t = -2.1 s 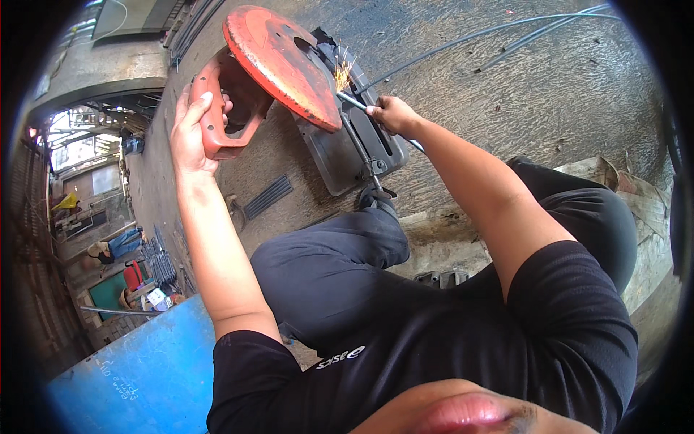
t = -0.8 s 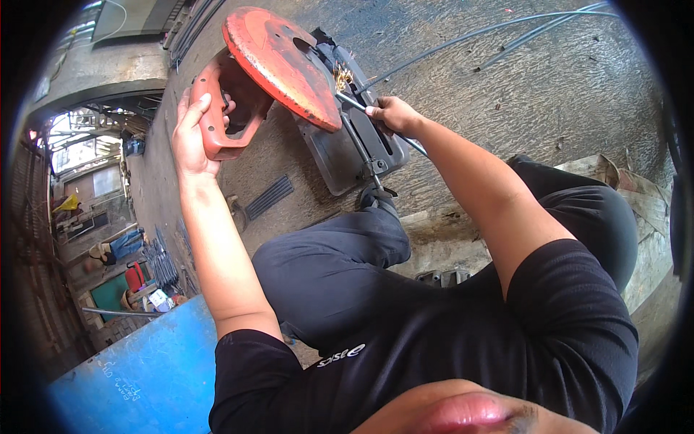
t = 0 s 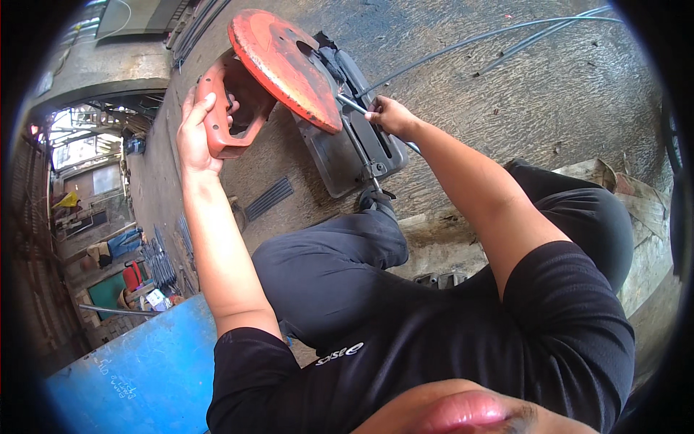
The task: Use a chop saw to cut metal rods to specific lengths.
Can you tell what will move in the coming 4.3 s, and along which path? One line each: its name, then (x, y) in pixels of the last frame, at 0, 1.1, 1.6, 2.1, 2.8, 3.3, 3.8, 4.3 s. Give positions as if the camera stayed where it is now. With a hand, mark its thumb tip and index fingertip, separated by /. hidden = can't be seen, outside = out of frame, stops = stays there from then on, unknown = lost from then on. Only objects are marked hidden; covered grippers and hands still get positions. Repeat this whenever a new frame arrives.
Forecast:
short gray metal rod: (378, 118) (378, 124) (380, 128) (377, 123) (379, 126) (383, 133) stops

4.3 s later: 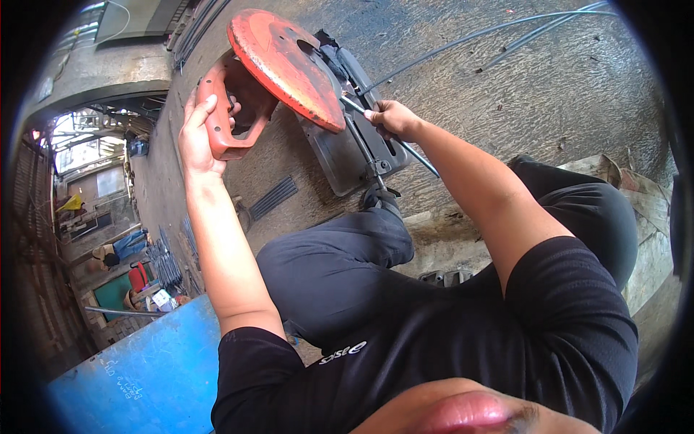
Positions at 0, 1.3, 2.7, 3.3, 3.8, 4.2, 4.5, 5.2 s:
short gray metal rod: (389, 130) (409, 82) (392, 67) (398, 68) (411, 54) (395, 65) stops
right hand: (362, 114)/(372, 120) (373, 81)/(381, 81) (364, 82)/(369, 78) (361, 81)/(368, 79) (375, 65)/(379, 61) (361, 79)/(367, 73) stops

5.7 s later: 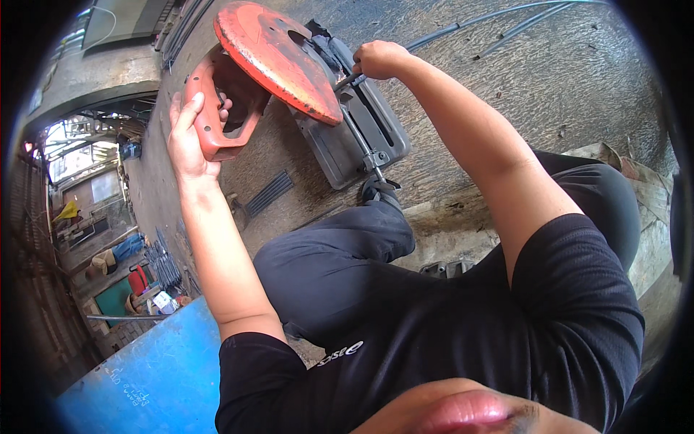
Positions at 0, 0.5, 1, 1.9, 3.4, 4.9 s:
short gray metal rod: (393, 55) (392, 56) (392, 53) (392, 53) (392, 54) (383, 36)
right hand: (357, 72)/(362, 67) (356, 72)/(361, 67) (355, 71)/(362, 64) (353, 69)/(360, 65) (353, 72)/(361, 65) (355, 29)/(360, 39)

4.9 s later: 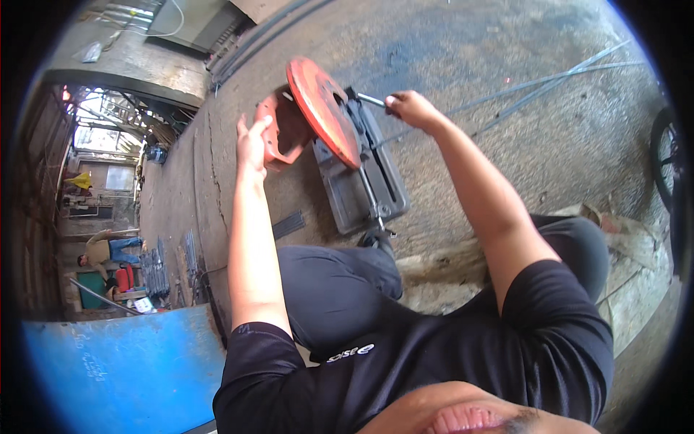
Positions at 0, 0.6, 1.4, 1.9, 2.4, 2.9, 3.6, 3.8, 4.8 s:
short gray metal rod: (403, 110) (318, 131) (281, 198) (312, 176) (332, 161) (341, 147) (340, 155) (348, 150) (335, 167)
chop saw with orange guard and handle: (323, 122) (241, 212) stops
left hand: (267, 120)/(243, 117) (283, 90)/(296, 82) (221, 183)/(252, 153) (232, 146)/(269, 117) (277, 141)/(295, 107) (266, 125)/(276, 114) (265, 123)/(280, 123) (266, 114)/(280, 114) (207, 124)/(275, 78)
right hand: (384, 101)/(386, 109) (299, 79)/(284, 95) (312, 231)/(319, 210) (337, 190)/(344, 169) (347, 177)/(355, 157) (347, 169)/(357, 150) (344, 175)/(354, 156) (349, 169)/(358, 151) (340, 177)/(339, 171)

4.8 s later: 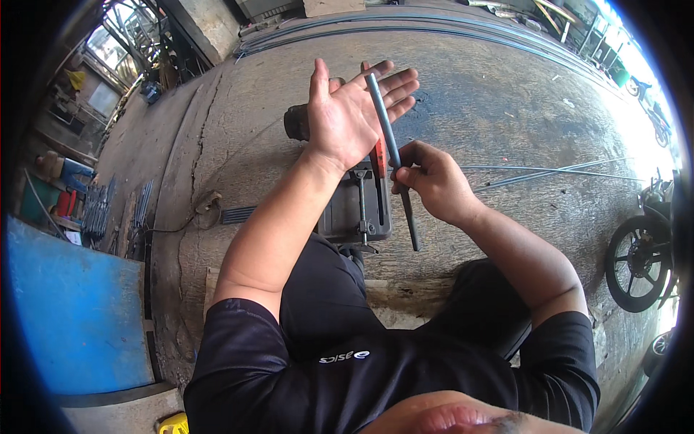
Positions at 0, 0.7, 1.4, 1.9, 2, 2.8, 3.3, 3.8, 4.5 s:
short gray metal rod: (396, 162) (386, 165) (386, 168) (387, 169) (386, 169) (386, 174) (382, 177) (414, 139) (425, 104)
right hand: (398, 171)/(396, 167) (393, 181)/(384, 175) (392, 181)/(382, 176) (395, 177)/(377, 176) (395, 177)/(377, 176) (390, 176)/(376, 179) (381, 188)/(381, 183) (412, 131)/(408, 134) (450, 102)/(438, 107)

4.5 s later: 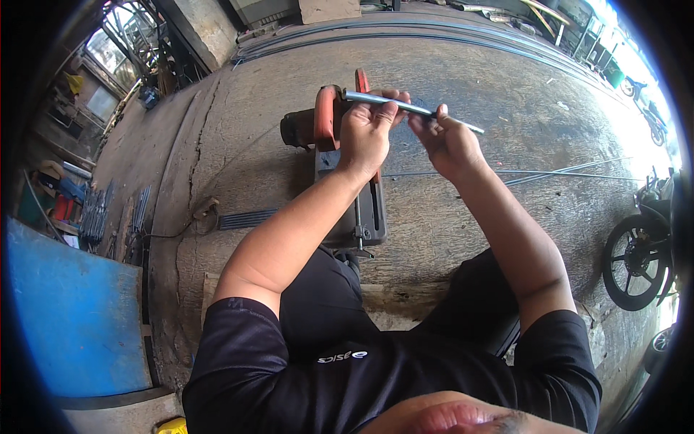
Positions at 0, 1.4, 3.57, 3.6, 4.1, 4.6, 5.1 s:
short gray metal rod: (416, 110) (426, 152) (377, 212) (377, 212) (379, 209) (379, 201) (381, 206)
chop saw with orange guard and handle: (336, 139) (356, 130) stops
left hand: (392, 103)/(398, 96) (320, 91)/(307, 89) (318, 87)/(320, 86) stops
right hand: (441, 107)/(430, 113) (423, 132)/(418, 141) (371, 199)/(374, 206) (371, 199)/(374, 206) (372, 197)/(378, 203) stops

